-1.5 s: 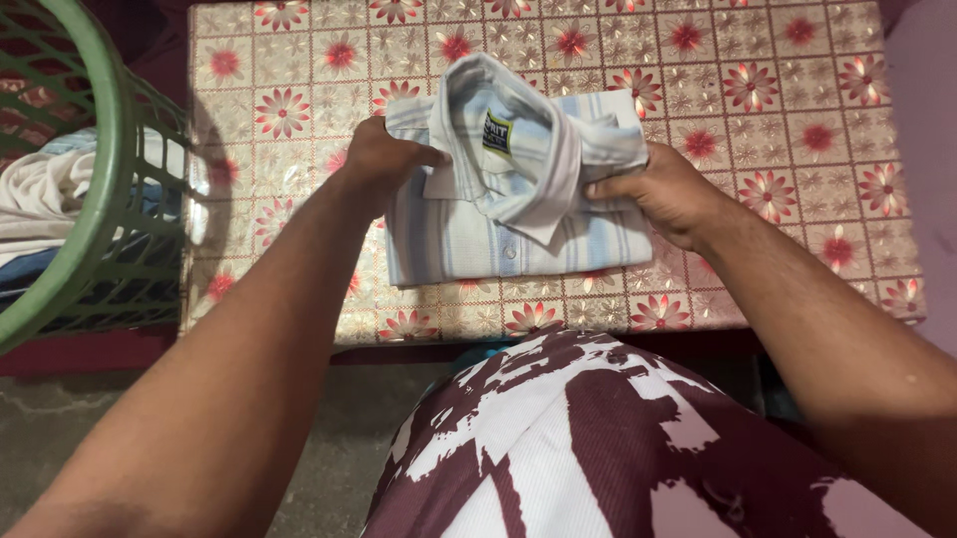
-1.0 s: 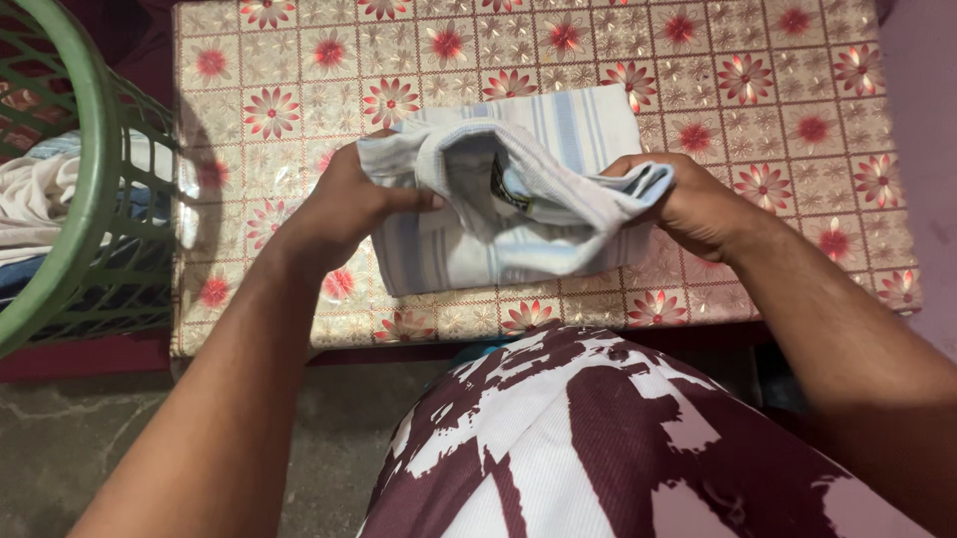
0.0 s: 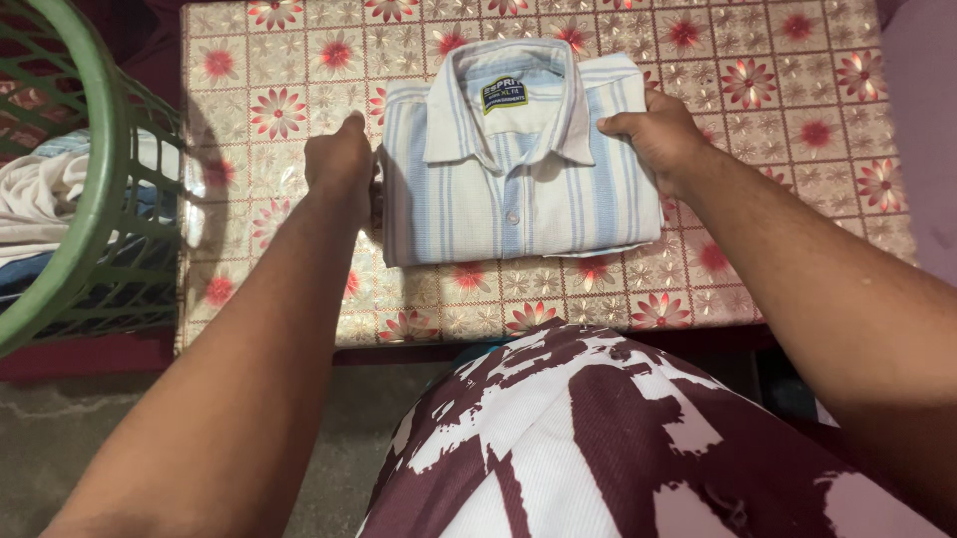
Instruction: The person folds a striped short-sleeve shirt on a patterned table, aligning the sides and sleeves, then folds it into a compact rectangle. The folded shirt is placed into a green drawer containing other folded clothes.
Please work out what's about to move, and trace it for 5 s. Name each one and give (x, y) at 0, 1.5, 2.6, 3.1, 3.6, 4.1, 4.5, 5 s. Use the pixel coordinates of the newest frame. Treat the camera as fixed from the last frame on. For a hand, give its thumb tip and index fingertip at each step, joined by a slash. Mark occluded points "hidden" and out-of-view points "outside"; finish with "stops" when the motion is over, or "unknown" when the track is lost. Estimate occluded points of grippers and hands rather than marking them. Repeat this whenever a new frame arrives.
left hand: (364, 117)/(373, 148) (375, 127)/(366, 111) (439, 143)/(421, 139) (419, 150)/(401, 164) (418, 202)/(403, 210) (411, 181)/(383, 197) (403, 182)/(385, 208) (394, 186)/(382, 211)
right hand: (602, 124)/(604, 107) (609, 136)/(601, 112) (610, 131)/(607, 106) (631, 114)/(627, 115) (616, 184)/(636, 173) (633, 168)/(630, 174) (620, 175)/(633, 171) (631, 180)/(627, 194)

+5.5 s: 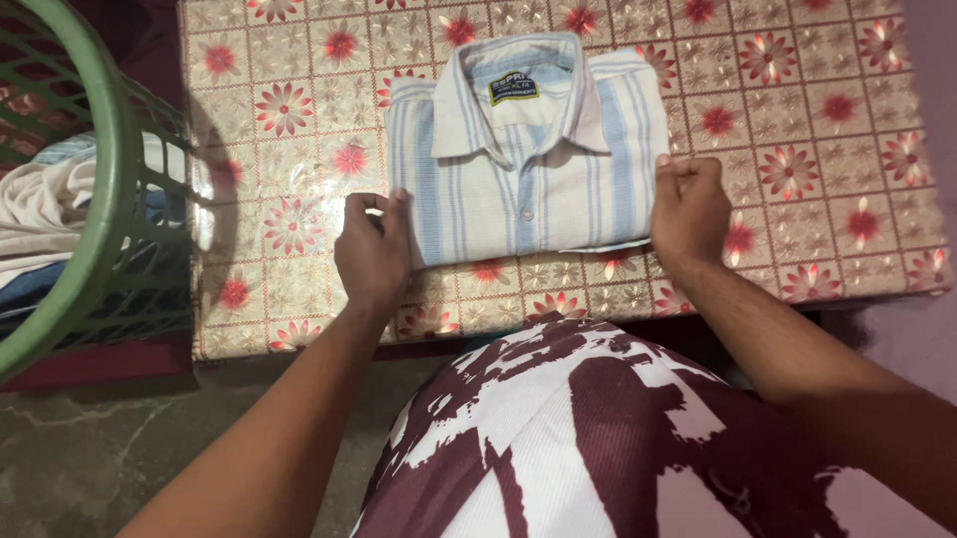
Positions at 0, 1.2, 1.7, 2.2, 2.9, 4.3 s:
blue and white striped shirt: (528, 158) (524, 159) (511, 161) (526, 168) (556, 183) (539, 177)
left hand: (399, 191)/(386, 211) (519, 156)/(504, 178) (486, 154)/(486, 152) (511, 196)/(509, 184) (414, 110)/(421, 123) (414, 126)/(361, 124)
right hand: (666, 164)/(673, 178) (550, 153)/(546, 178) (530, 136)/(530, 159) (533, 199)/(519, 171) (552, 225)/(542, 199) (538, 214)/(530, 200)

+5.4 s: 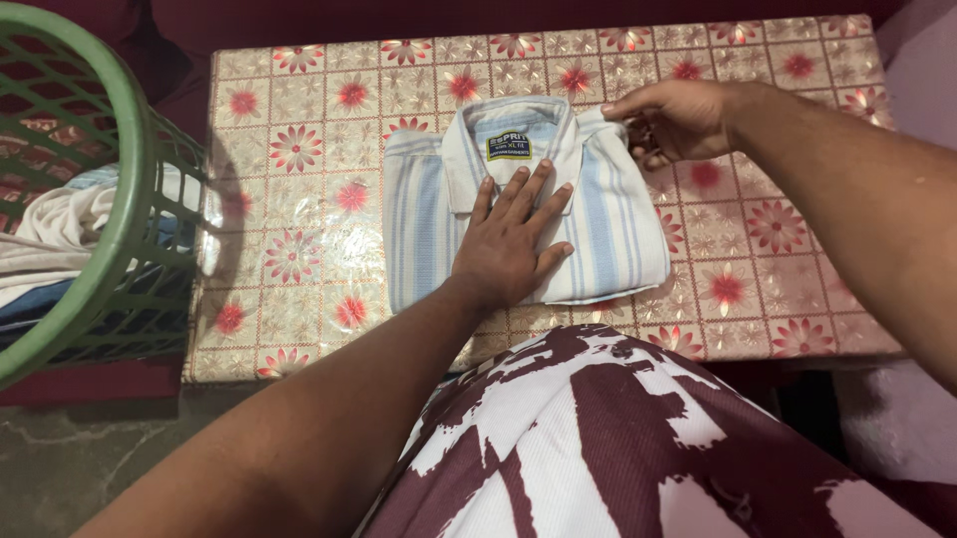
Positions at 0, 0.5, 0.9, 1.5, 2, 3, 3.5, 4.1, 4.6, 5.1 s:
left hand: (569, 245)/(566, 185) (567, 245)/(566, 188) (567, 244)/(560, 188) (569, 238)/(564, 179) (507, 198)/(482, 139) (478, 147)/(478, 115) (470, 192)/(440, 134) (407, 106)/(402, 141) (405, 122)/(388, 141) (518, 249)/(503, 215)
right hand: (607, 113)/(621, 128) (610, 140)/(622, 129) (547, 194)/(584, 136) (540, 208)/(590, 136) (556, 186)/(593, 123) (581, 145)/(602, 120) (549, 240)/(590, 154) (550, 240)/(588, 158) (549, 240)/(586, 157) (541, 250)/(599, 162)

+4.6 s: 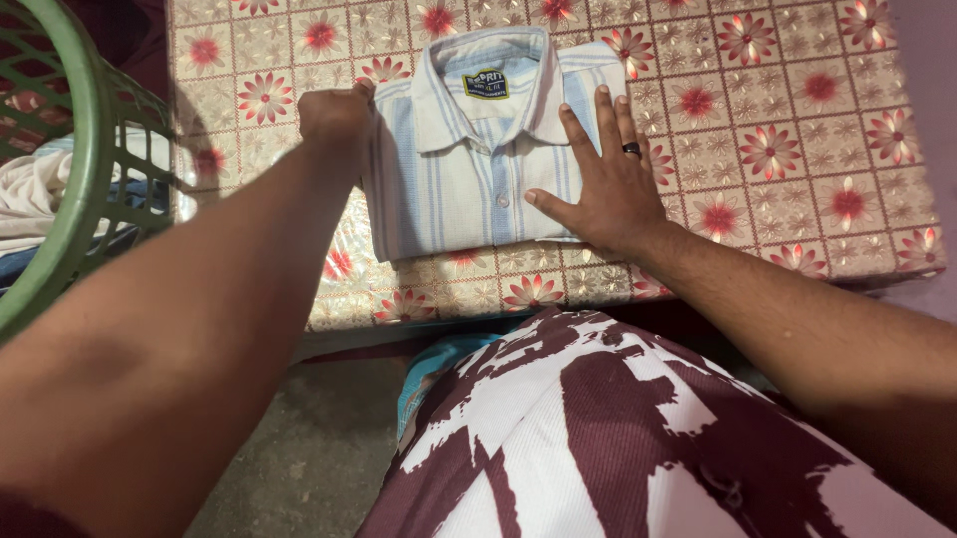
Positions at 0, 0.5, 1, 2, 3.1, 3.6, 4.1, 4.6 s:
left hand: (368, 79)/(353, 103) (499, 213)/(482, 177) (507, 219)/(471, 156) (507, 209)/(468, 149) (512, 217)/(482, 149) (500, 204)/(468, 151) (509, 203)/(480, 136) (506, 206)/(476, 146)
right hand: (533, 201)/(568, 107) (525, 212)/(582, 111) (521, 213)/(578, 112) (514, 216)/(496, 156) (519, 223)/(497, 164) (521, 221)/(496, 154) (511, 221)/(497, 157) (515, 227)/(491, 153)

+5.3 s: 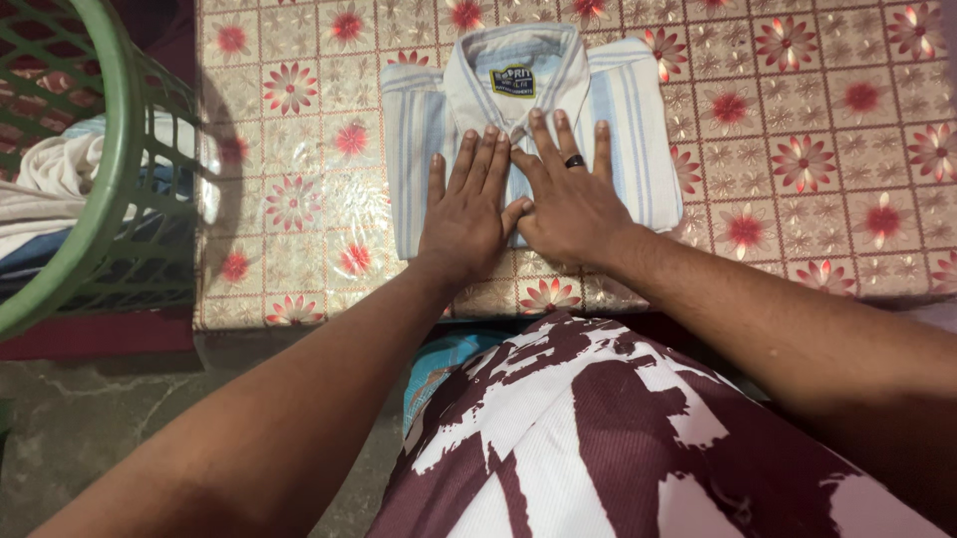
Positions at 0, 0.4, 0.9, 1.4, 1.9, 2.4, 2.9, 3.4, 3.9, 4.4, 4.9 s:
left hand: (528, 201)/(501, 136) (476, 183)/(437, 127) (424, 206)/(392, 196) (417, 204)/(392, 206) (411, 189)/(396, 192) (410, 179)/(398, 188) (409, 183)/(384, 204) (487, 184)/(440, 123) (463, 133)/(430, 82) (456, 156)/(380, 106) (461, 165)/(414, 181)
right hand: (526, 214)/(519, 141) (565, 203)/(602, 121) (654, 198)/(673, 188) (641, 187)/(653, 186) (654, 176)/(661, 172) (641, 174)/(648, 170) (642, 183)/(671, 142) (574, 195)/(617, 119) (583, 138)/(637, 71) (582, 164)/(682, 100) (597, 162)/(663, 143)

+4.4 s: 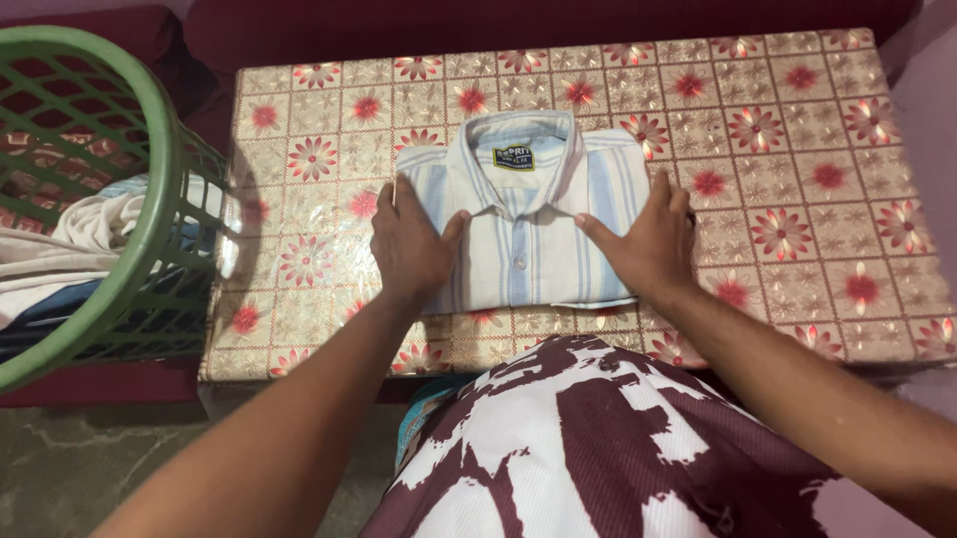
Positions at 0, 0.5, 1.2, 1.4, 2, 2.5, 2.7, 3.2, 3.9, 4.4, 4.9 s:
blue and white striped shirt: (525, 220) (532, 215) (540, 209) (545, 208) (557, 242) (476, 296) (446, 327) (400, 401) (331, 491) outside outside
left hand: (465, 217)/(397, 173) (469, 225)/(425, 238) (479, 220)/(435, 231) (483, 219)/(442, 232) (490, 265)/(450, 277) (403, 345)/(395, 324) (377, 387)/(370, 363) (330, 483)/(314, 451) outside outside outside
right hand: (579, 226)/(668, 171) (594, 224)/(654, 208) (597, 226)/(634, 222) (602, 225)/(632, 223) (620, 239)/(624, 220) (548, 278)/(547, 254) (521, 303)/(519, 273) (467, 364)/(458, 317) (387, 424)/(367, 383) (321, 464)/(305, 435) (274, 478)/(268, 452)

